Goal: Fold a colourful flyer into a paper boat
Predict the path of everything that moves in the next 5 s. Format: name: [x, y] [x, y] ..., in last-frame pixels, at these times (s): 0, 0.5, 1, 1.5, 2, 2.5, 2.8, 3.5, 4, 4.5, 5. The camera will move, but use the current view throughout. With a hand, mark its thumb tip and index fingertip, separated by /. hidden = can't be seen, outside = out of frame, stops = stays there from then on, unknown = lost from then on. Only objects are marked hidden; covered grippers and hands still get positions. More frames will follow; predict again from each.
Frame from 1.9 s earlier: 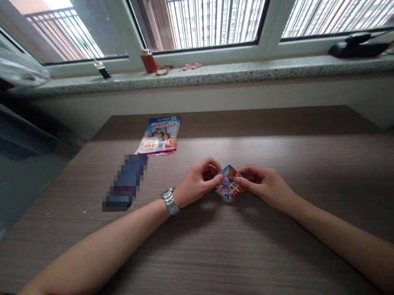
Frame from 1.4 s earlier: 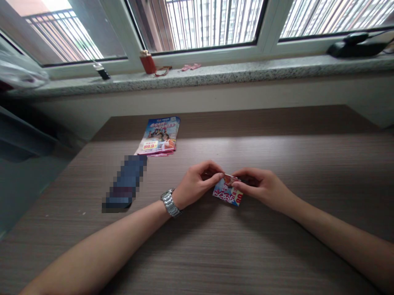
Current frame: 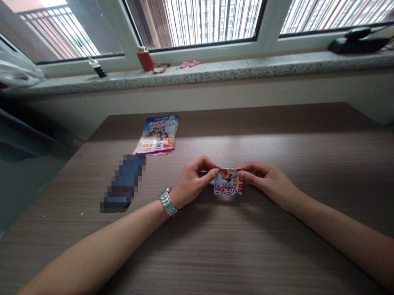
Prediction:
folded colourful flyer: [228, 182] [232, 183] [231, 185] [231, 190] [231, 190] [233, 184] [241, 180] [238, 179] [236, 177] [233, 174] [233, 173]
left hand: [221, 172]/[217, 171] [223, 174]/[220, 173] [224, 175]/[222, 175] [230, 180]/[228, 181] [229, 180]/[228, 182] [220, 176]/[229, 168] [233, 197]/[241, 180] [233, 199]/[240, 178] [230, 198]/[236, 175] [229, 206]/[234, 179] [228, 201]/[234, 181]
right hand: [238, 175]/[235, 177] [239, 171]/[242, 179] [235, 179]/[232, 183] [233, 183]/[232, 188] [237, 178]/[237, 190] [240, 171]/[238, 176] [242, 168]/[239, 168] [241, 180]/[231, 167] [238, 191]/[229, 164] [238, 188]/[229, 163] [242, 177]/[238, 153]

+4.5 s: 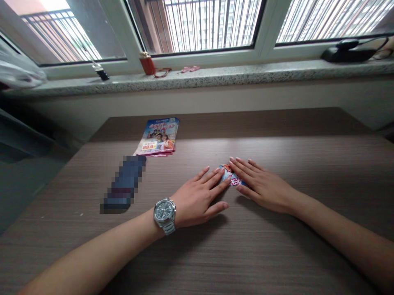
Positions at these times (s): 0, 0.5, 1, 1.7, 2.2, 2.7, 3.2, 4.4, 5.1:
left hand: [228, 206]/[233, 180] [227, 202]/[233, 182] [221, 207]/[232, 184] [221, 200]/[229, 178] [222, 197]/[228, 177] [224, 199]/[232, 176] [224, 198]/[232, 177] [219, 184]/[226, 177] [219, 183]/[226, 177]
right hand: [237, 189]/[228, 165] [241, 179]/[236, 155] [237, 191]/[227, 167] [236, 191]/[228, 165] unknown

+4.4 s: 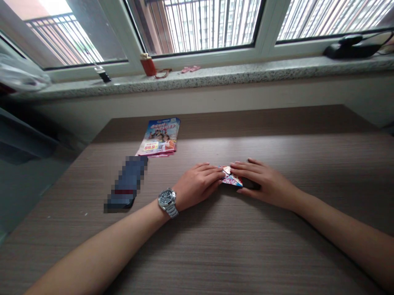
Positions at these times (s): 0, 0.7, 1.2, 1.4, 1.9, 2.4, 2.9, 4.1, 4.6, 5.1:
left hand: [221, 183]/[227, 177] [220, 182]/[227, 177] [219, 176]/[225, 174] [220, 174]/[221, 173] [221, 179]/[228, 173] [224, 178]/[224, 170] [219, 174]/[226, 171] [222, 176]/[222, 159] [220, 174]/[222, 160] [217, 172]/[221, 161]
right hand: [241, 189]/[229, 172] [242, 183]/[232, 176] [244, 177]/[238, 176] [243, 176]/[236, 173] [239, 177]/[233, 170] [241, 172]/[238, 171] [239, 174]/[236, 173] [243, 166]/[245, 173] [243, 170]/[241, 170] [243, 180]/[235, 173]

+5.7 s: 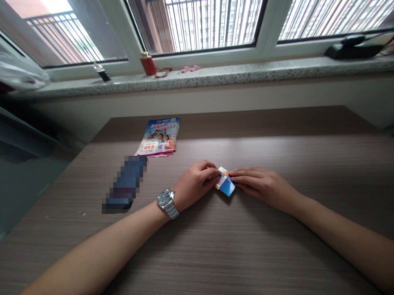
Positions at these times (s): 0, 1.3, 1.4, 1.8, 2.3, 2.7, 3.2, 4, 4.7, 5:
folded colourful flyer: [225, 182] [227, 176] [227, 177] [224, 176] [225, 176] [226, 176] [229, 179] [233, 183] [234, 177] [234, 177]
left hand: [219, 178]/[222, 176] [222, 183]/[221, 183] [221, 182]/[220, 182] [221, 179]/[215, 182] [222, 179]/[224, 171] [222, 180]/[226, 170] [225, 182]/[229, 173] [228, 186]/[234, 175] [223, 178]/[221, 175] [223, 178]/[221, 176]
right hand: [241, 187]/[230, 182] [238, 182]/[235, 181] [238, 180]/[234, 180] [237, 180]/[231, 179] [233, 180]/[228, 174] [234, 181]/[231, 176] [233, 183]/[232, 178] [233, 183]/[234, 181] [239, 175]/[239, 178] [239, 176]/[239, 179]

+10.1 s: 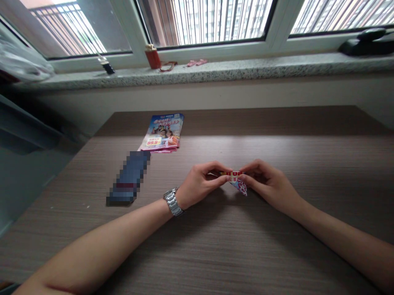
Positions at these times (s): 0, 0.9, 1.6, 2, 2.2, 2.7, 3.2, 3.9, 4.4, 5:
folded colourful flyer: [237, 180] [236, 181] [236, 180] [236, 180] [235, 181] [236, 181] [236, 183] [245, 188] [248, 186] [246, 180]
left hand: [231, 180]/[232, 175] [231, 181]/[232, 176] [228, 173]/[226, 176] [227, 173]/[224, 179] [227, 174]/[225, 179] [229, 178]/[228, 175] [229, 178]/[227, 177] [223, 184]/[236, 181] [229, 184]/[230, 186] [232, 187]/[231, 187]
right hand: [242, 179]/[241, 176] [240, 180]/[237, 179] [243, 178]/[241, 179] [242, 179]/[240, 179] [242, 179]/[240, 180] [242, 179]/[238, 180] [241, 181]/[237, 181] [241, 178]/[238, 184] [240, 178]/[238, 188] [239, 188]/[237, 182]

